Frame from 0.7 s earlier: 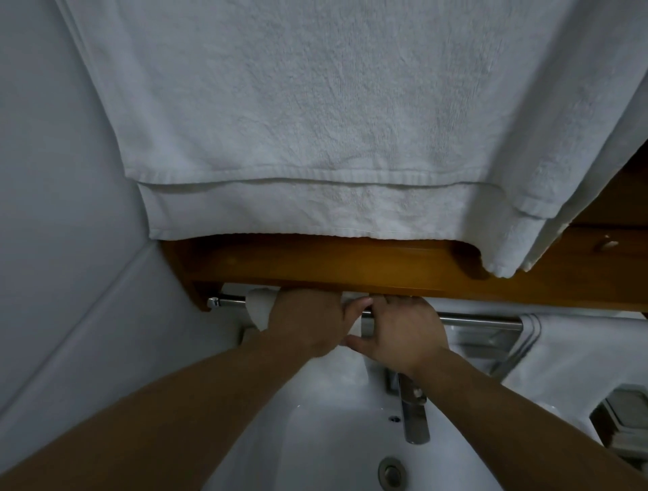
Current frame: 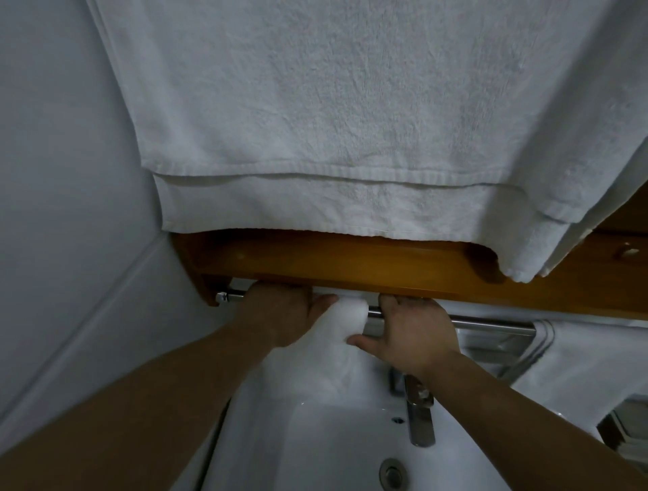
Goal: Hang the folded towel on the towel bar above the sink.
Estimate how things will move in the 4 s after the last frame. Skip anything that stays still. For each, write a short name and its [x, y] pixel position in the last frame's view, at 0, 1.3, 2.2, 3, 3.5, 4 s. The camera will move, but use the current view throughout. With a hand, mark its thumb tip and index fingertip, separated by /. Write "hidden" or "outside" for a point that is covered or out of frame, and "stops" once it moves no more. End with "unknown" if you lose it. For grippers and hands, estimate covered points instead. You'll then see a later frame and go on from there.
small folded white towel: [316, 349] [317, 353] [321, 361] [316, 355] stops
left hand: [334, 295]/[298, 310] [368, 293]/[353, 284] [327, 325]/[303, 294] unknown
right hand: [347, 335]/[387, 320] [350, 333]/[385, 314] [349, 333]/[360, 292] [339, 320]/[346, 293] [345, 311]/[350, 297] [335, 323]/[346, 294]

